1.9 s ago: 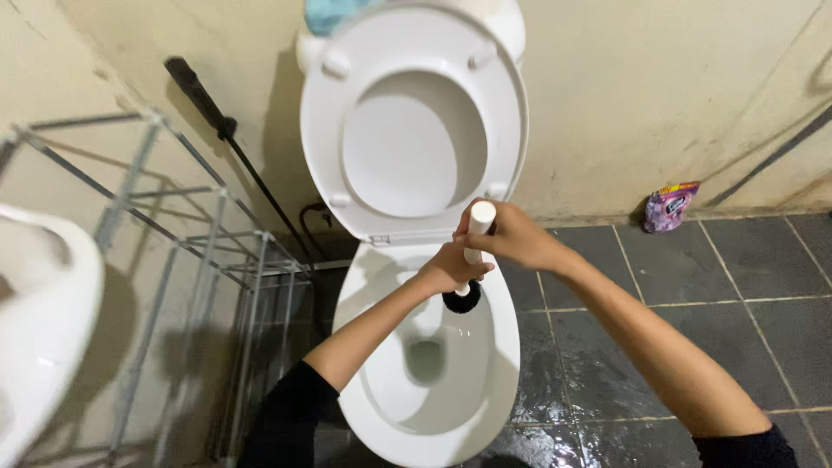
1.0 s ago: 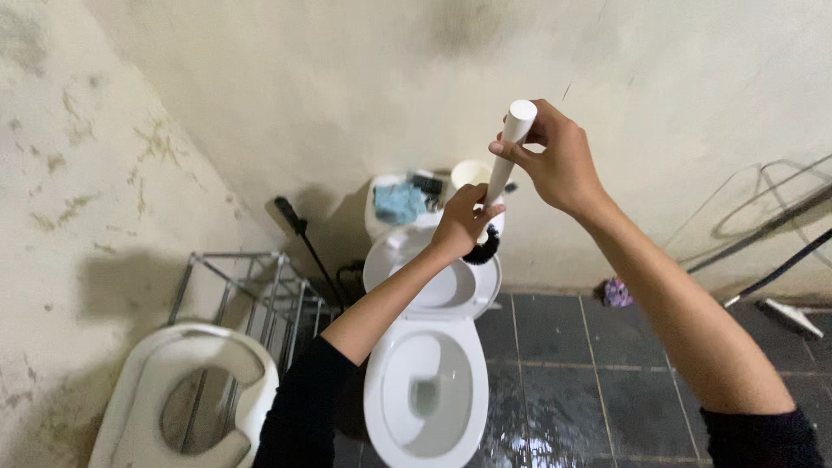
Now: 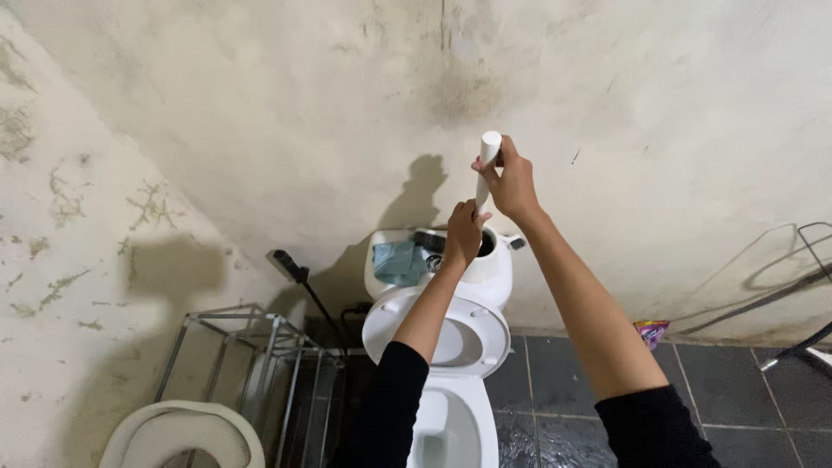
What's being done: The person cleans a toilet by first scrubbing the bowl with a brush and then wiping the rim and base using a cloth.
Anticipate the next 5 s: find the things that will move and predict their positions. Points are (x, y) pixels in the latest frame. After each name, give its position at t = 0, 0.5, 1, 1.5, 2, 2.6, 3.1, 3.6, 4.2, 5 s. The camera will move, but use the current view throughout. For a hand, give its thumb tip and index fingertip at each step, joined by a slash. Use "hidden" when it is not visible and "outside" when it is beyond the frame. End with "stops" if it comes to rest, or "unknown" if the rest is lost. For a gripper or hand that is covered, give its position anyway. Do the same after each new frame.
light blue cloth: (398, 261) (404, 267) (389, 266) (382, 317) (381, 390) (391, 371) (390, 376) (370, 429) (381, 461) outside
left hand: (488, 214)/(479, 208) (393, 276)/(392, 260) (375, 269)/(380, 260) (379, 318)/(384, 311) (373, 389)/(380, 376) (391, 372)/(390, 362) (389, 360)/(393, 352) (370, 415)/(371, 405) (377, 439)/(383, 436) outside
right hand: (476, 162)/(491, 148) (480, 166)/(493, 150) (428, 245)/(430, 208) (400, 310)/(395, 284) (402, 381)/(388, 363) (401, 362)/(395, 348) (398, 359)/(397, 342) (377, 410)/(377, 404) (393, 441)/(391, 436) outside

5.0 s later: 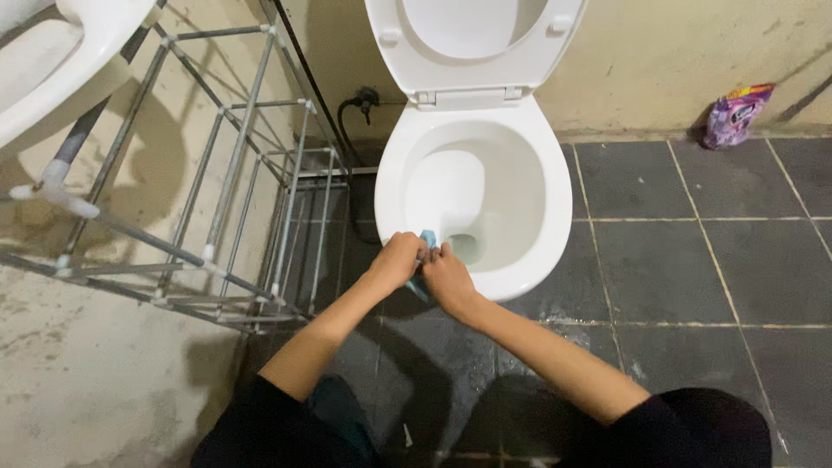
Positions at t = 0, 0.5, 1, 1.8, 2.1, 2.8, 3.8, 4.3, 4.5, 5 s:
light blue cloth: (424, 256) (392, 226) (387, 204) (524, 131) (542, 157) (551, 199) (537, 148) (553, 209) (555, 184) (512, 124)
left hand: (417, 264)/(416, 259) (386, 233)/(392, 232) (377, 202)/(386, 200) (526, 123)/(531, 124) (548, 145)/(546, 144) (546, 187)/(545, 187) (524, 149)/(532, 141) (538, 199)/(546, 197) (544, 177)/(550, 177) (499, 125)/(503, 125)
right hand: (434, 272)/(434, 260) (406, 248)/(399, 235) (400, 191)/(397, 188) (529, 136)/(528, 135) (555, 167)/(553, 166) (559, 201)/(554, 201) (553, 155)/(545, 152) (563, 211)/(561, 203) (561, 187)/(556, 181) (518, 127)/(513, 126)

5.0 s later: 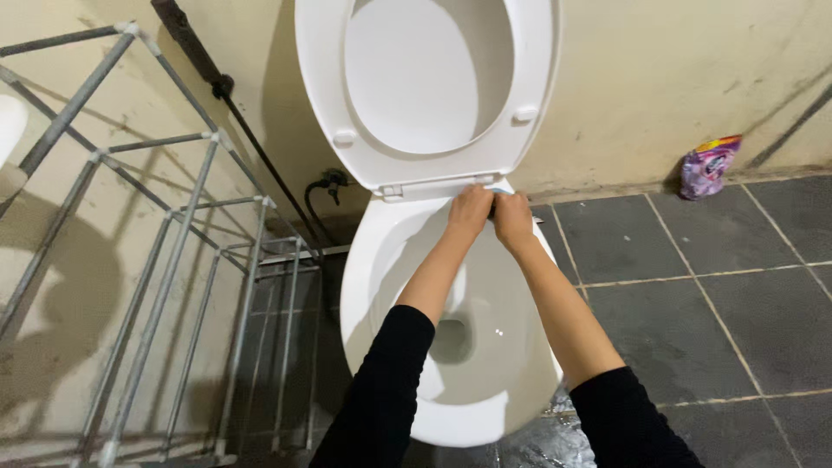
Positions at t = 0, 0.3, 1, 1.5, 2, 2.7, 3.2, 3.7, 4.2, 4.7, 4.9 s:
light blue cloth: (493, 203) (428, 207) (349, 269) (361, 341) (359, 255) (381, 187) (500, 198) (551, 247) (543, 248) (451, 191) (416, 204)
left hand: (478, 203)/(482, 203) (419, 197)/(417, 200) (336, 268)/(339, 262) (347, 332)/(349, 328) (354, 268)/(355, 271) (373, 195)/(376, 199) (494, 199)/(497, 200) (546, 251)/(545, 250) (532, 251)/(533, 254) (443, 195)/(445, 194) (410, 203)/(408, 207)
right hand: (500, 207)/(494, 204) (435, 205)/(430, 198) (353, 259)/(350, 257) (366, 335)/(353, 336) (364, 269)/(355, 261) (389, 200)/(387, 195) (512, 206)/(506, 202) (559, 261)/(552, 256) (552, 259)/(547, 258) (461, 200)/(456, 193) (422, 204)/(419, 199)

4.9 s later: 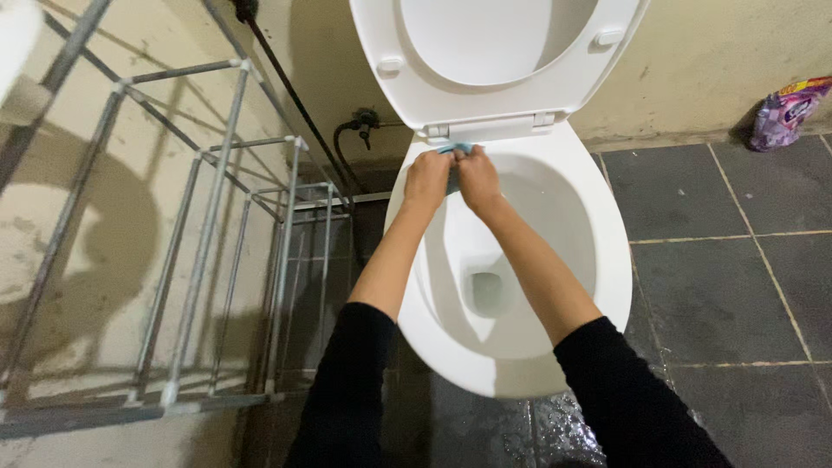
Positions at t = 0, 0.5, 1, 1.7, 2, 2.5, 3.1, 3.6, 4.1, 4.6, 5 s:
light blue cloth: (454, 164) (391, 238) (387, 260) (405, 172) (391, 202) (413, 287) (475, 326) (573, 336) (593, 251) (556, 150) (542, 141)
left hand: (449, 162)/(445, 167) (374, 234)/(376, 232) (372, 266)/(375, 260) (391, 177)/(395, 179) (378, 208)/(381, 211) (397, 295)/(400, 297) (456, 332)/(457, 335) (568, 337)/(561, 339) (594, 255)/(584, 259) (553, 151)/(546, 157) (523, 150)/(525, 152)
right hand: (460, 163)/(457, 158) (393, 227)/(394, 230) (394, 250)/(401, 253) (414, 181)/(412, 182) (396, 209)/(398, 209) (426, 298)/(423, 296) (476, 356)/(477, 354) (582, 352)/(571, 343) (592, 254)/(593, 258) (558, 157)/(557, 161) (542, 156)/(542, 154)

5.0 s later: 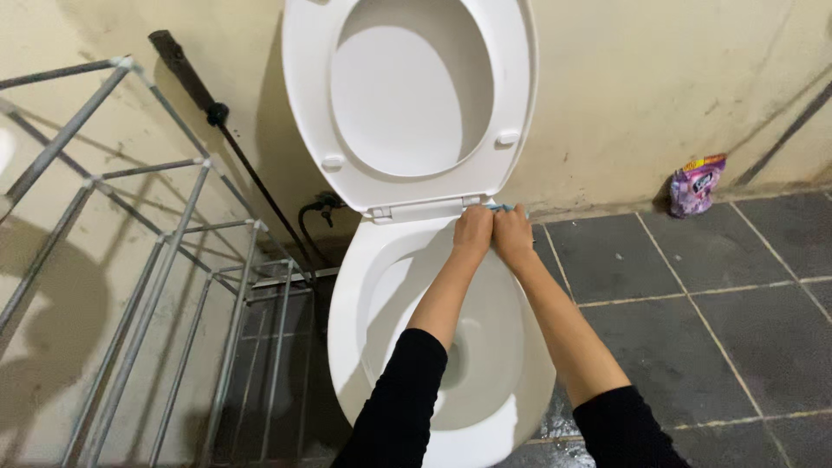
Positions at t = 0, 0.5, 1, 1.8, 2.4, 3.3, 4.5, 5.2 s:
light blue cloth: (498, 211) (393, 225) (410, 225) (535, 274) (545, 307) (507, 218) (556, 326) (523, 219)
left hand: (481, 219)/(484, 221) (376, 233)/(378, 237) (397, 234)/(399, 236) (528, 278)/(525, 278) (533, 302)/(534, 304) (497, 211)/(498, 214) (542, 317)/(543, 318) (509, 216)/(510, 218)
right hand: (500, 223)/(500, 222) (395, 241)/(392, 237) (414, 239)/(414, 238) (543, 281)/(538, 280) (555, 317)/(552, 315) (520, 215)/(512, 213) (573, 337)/(563, 324) (528, 221)/(525, 218)

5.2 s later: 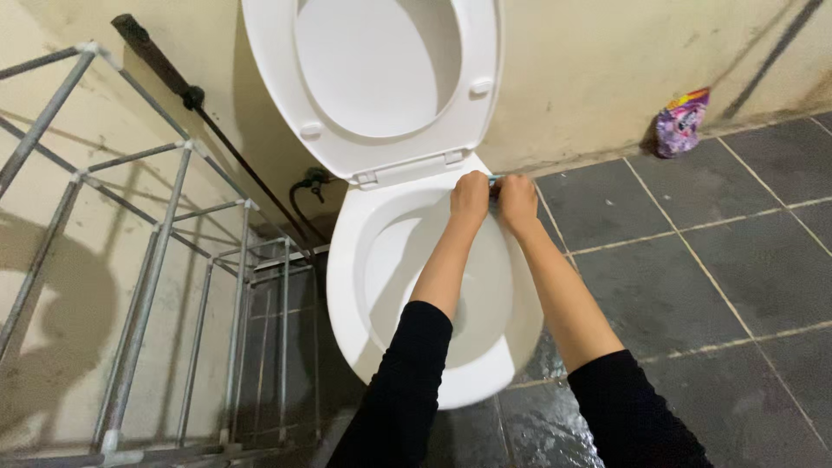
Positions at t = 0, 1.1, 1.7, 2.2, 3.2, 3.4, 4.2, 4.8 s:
light blue cloth: (494, 187) (353, 240) (355, 310) (343, 301) (355, 197) (354, 212) (372, 339) (477, 356)
left hand: (479, 186)/(482, 188) (338, 240)/(342, 239) (337, 309)/(338, 307) (324, 299)/(326, 296) (341, 201)/(345, 204) (341, 215)/(345, 217) (362, 345)/(358, 336) (450, 349)/(457, 342)
right hand: (499, 188)/(495, 186) (360, 235)/(355, 234) (370, 303)/(363, 301) (352, 296)/(348, 295) (363, 201)/(360, 201) (363, 213)/(359, 212) (389, 331)/(383, 326) (483, 335)/(480, 324)

